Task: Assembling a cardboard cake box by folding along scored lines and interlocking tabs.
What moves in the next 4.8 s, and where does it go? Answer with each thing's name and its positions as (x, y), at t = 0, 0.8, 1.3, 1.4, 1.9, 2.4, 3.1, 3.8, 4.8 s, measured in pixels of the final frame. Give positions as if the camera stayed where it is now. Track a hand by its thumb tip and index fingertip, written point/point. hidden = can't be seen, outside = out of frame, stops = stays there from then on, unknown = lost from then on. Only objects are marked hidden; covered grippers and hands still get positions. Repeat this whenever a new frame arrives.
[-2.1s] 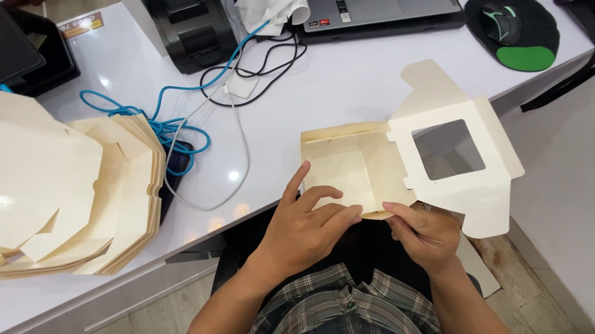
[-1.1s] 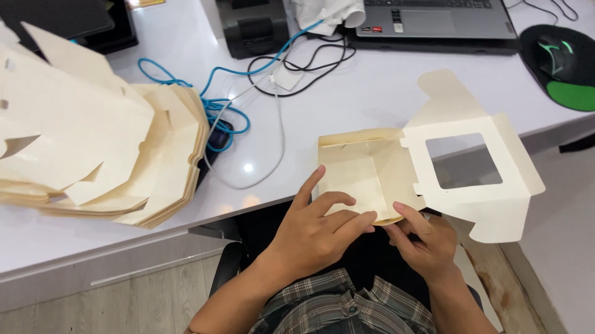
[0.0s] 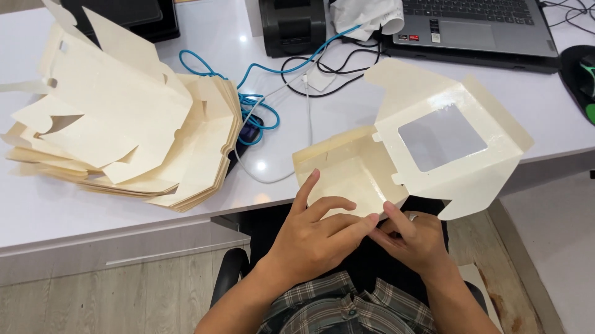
cream cardboard cake box with window lid: (377, 169) (468, 226) (438, 211) (431, 205) (371, 194) (363, 196) (445, 203) (480, 203) (368, 212)
left hand: (364, 221)/(373, 218) (402, 322)/(457, 197) (414, 314)/(421, 212) (407, 272)/(414, 220) (359, 265)/(346, 234) (353, 233)/(345, 204) (427, 225)/(443, 225) (404, 192)/(401, 142) (327, 197)/(333, 209)
right hand: (370, 220)/(388, 207) (498, 263)/(518, 243) (478, 264)/(496, 233) (480, 266)/(497, 235) (434, 239)/(442, 209) (440, 213)/(424, 184) (536, 217)/(478, 190) (511, 230)/(484, 193) (412, 202)/(371, 181)

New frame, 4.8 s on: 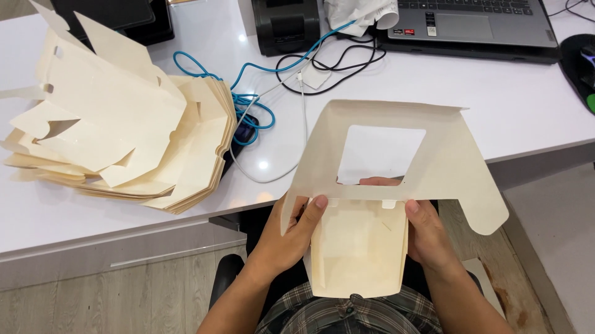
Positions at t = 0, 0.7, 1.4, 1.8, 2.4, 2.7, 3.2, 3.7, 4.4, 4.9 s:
cream cardboard cake box with window lid: (364, 212) (426, 229) (443, 231) (401, 229) (387, 204) (411, 207) (456, 227) (476, 229) (414, 221) (378, 216)
left hand: (322, 197)/(329, 208) (401, 206)/(413, 192) (418, 205)/(434, 202) (369, 204)/(388, 200) (356, 222)/(339, 167) (374, 239)/(365, 168) (406, 247)/(424, 184) (419, 247)/(445, 188) (359, 240)/(383, 179) (338, 218)/(332, 165)
right hand: (408, 200)/(367, 180) (472, 223)/(434, 210) (486, 233)/(452, 218) (440, 221)/(409, 211) (424, 191)/(390, 180) (452, 198)/(416, 179) (501, 222)/(468, 202) (518, 229)/(483, 211) (461, 208)/(426, 189) (421, 212)/(398, 178)

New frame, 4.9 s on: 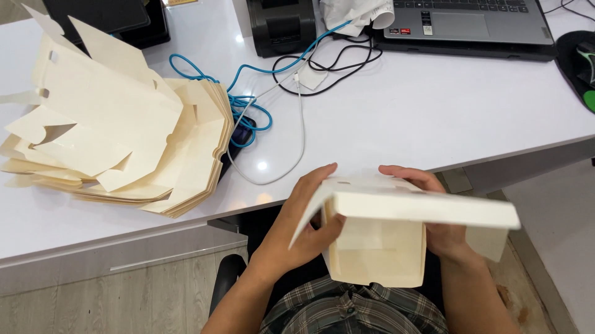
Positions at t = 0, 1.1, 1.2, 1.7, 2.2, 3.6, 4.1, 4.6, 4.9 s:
cream cardboard cake box with window lid: (379, 213) (451, 191) (451, 190) (408, 177) (360, 177) (454, 202) (429, 200) (381, 184) (363, 186)
left hand: (340, 216)/(333, 162) (415, 188)/(404, 160) (410, 189)/(403, 159) (362, 189)/(356, 182) (319, 202)/(325, 167) (414, 205)/(427, 170) (382, 204)/(397, 176) (337, 216)/(346, 179) (325, 228)/(335, 213)
right hand: (423, 208)/(399, 174) (496, 220)/(490, 190) (493, 217)/(494, 180) (454, 198)/(466, 194) (402, 189)/(401, 162) (493, 229)/(495, 198) (468, 219)/(465, 191) (426, 199)/(418, 164) (409, 204)/(405, 162)

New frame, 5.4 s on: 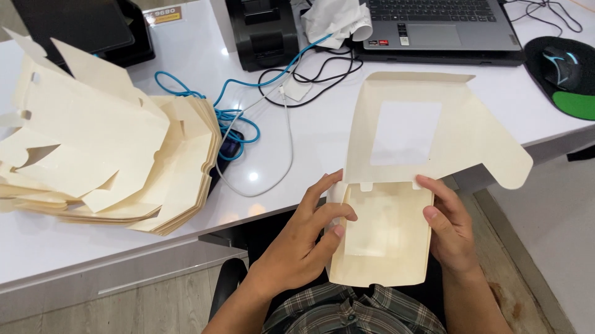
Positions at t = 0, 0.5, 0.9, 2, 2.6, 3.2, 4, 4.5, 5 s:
cream cardboard cake box with window lid: (389, 195) (443, 200) (457, 204) (367, 183) (376, 182) (359, 178) stops
left hand: (338, 224)/(356, 222) (401, 228)/(404, 218) (417, 224)/(418, 220) (318, 256)/(333, 199) (330, 227)/(350, 194) (332, 223)/(329, 181) stops
right hand: (428, 210)/(420, 182) (482, 226)/(471, 195) (503, 232)/(482, 200) (411, 188)/(396, 174) (428, 189)/(407, 170) (376, 225)/(402, 177) (379, 216)/(389, 177) (382, 213)/(392, 177) (380, 219)/(394, 174)

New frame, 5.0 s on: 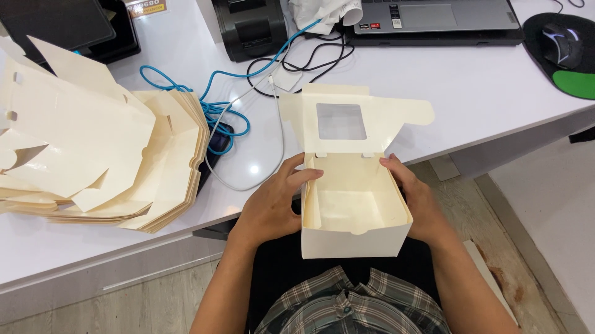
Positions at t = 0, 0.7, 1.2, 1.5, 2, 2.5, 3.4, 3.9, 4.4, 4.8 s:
left hand: (323, 220)/(317, 175) (328, 235)/(321, 177) (329, 234)/(320, 175) stops
right hand: (373, 210)/(385, 164) (371, 212)/(389, 160) (373, 209)/(390, 161) (374, 208)/(391, 160) (376, 206)/(391, 163) (372, 208)/(388, 159) (377, 198)/(391, 153) (374, 201)/(391, 152) (377, 195)/(390, 154) (378, 196)/(394, 155)

